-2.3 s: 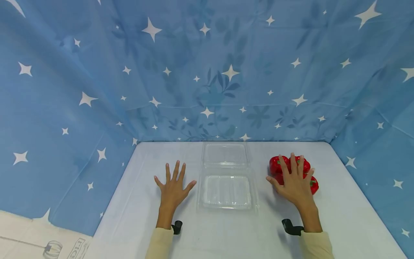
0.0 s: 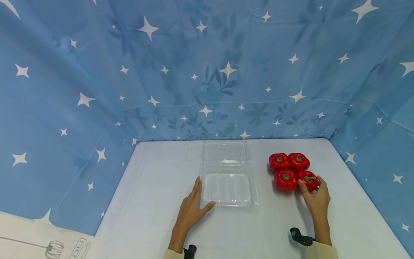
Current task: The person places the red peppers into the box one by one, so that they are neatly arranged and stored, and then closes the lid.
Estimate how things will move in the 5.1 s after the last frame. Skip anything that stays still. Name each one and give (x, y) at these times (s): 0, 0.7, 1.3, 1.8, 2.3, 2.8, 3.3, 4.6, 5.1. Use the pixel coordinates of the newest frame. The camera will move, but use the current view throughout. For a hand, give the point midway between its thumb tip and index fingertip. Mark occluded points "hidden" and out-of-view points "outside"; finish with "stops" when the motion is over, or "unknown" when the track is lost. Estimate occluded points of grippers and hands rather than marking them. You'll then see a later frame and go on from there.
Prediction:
red bell pepper: (308, 181) (311, 182) (317, 177) (311, 169) (287, 166) (264, 163) (238, 170) (223, 181) (222, 181)
right hand: (315, 180) (322, 182) (329, 176) (320, 165) (294, 161) (271, 162) (242, 169) (227, 179) (228, 180)

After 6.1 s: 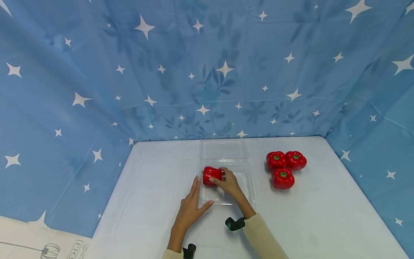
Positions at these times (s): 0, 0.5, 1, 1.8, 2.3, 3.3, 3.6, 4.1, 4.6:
right hand: (218, 175) (218, 174) (218, 173) (219, 173) (223, 172) (256, 157) (272, 158) (288, 167) (288, 172)

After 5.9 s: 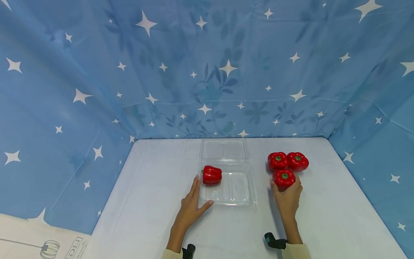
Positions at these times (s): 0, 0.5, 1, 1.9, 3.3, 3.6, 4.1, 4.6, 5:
red bell pepper: (284, 179) (285, 179) (286, 179) (286, 176) (261, 170) (255, 170) (244, 171) (241, 173) (238, 174)
right hand: (287, 181) (287, 181) (288, 180) (289, 177) (266, 171) (259, 171) (249, 173) (244, 174) (240, 175)

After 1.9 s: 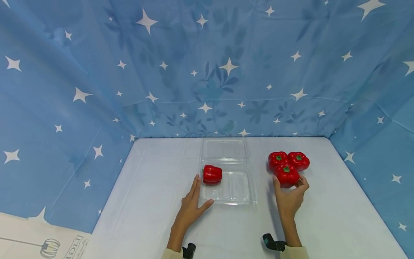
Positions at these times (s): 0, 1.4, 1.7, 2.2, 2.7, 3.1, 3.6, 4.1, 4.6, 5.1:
red bell pepper: (287, 176) (262, 170) (256, 169) (245, 170) (241, 172) (238, 174) stops
right hand: (290, 177) (266, 171) (260, 171) (250, 172) (245, 174) (241, 174) stops

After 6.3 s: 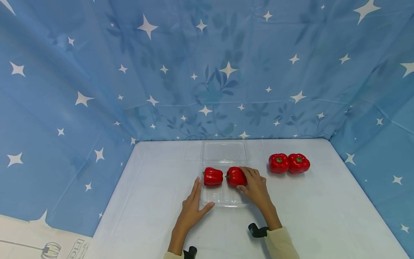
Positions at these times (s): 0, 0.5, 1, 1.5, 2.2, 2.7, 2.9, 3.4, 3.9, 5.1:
red bell pepper: (299, 163) (299, 163) (299, 163) (299, 163) (299, 163) (299, 162) (300, 163) (301, 165) (302, 166) (306, 168)
right hand: (242, 178) (243, 179) (254, 169) (290, 162) (304, 164) (304, 165) (304, 165) (305, 167) (307, 168) (313, 169)

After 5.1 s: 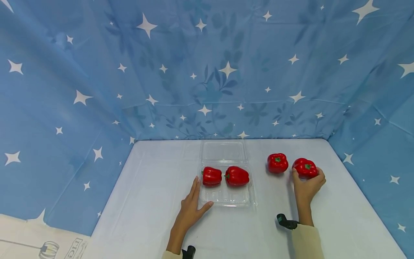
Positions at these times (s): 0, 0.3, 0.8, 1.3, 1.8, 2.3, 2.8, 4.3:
red bell pepper: (305, 168) (306, 168) (301, 161) (281, 161) (255, 168) (239, 176) (228, 184) (217, 192)
right hand: (311, 169) (312, 168) (306, 162) (284, 162) (259, 168) (242, 177) (231, 185) (221, 192)

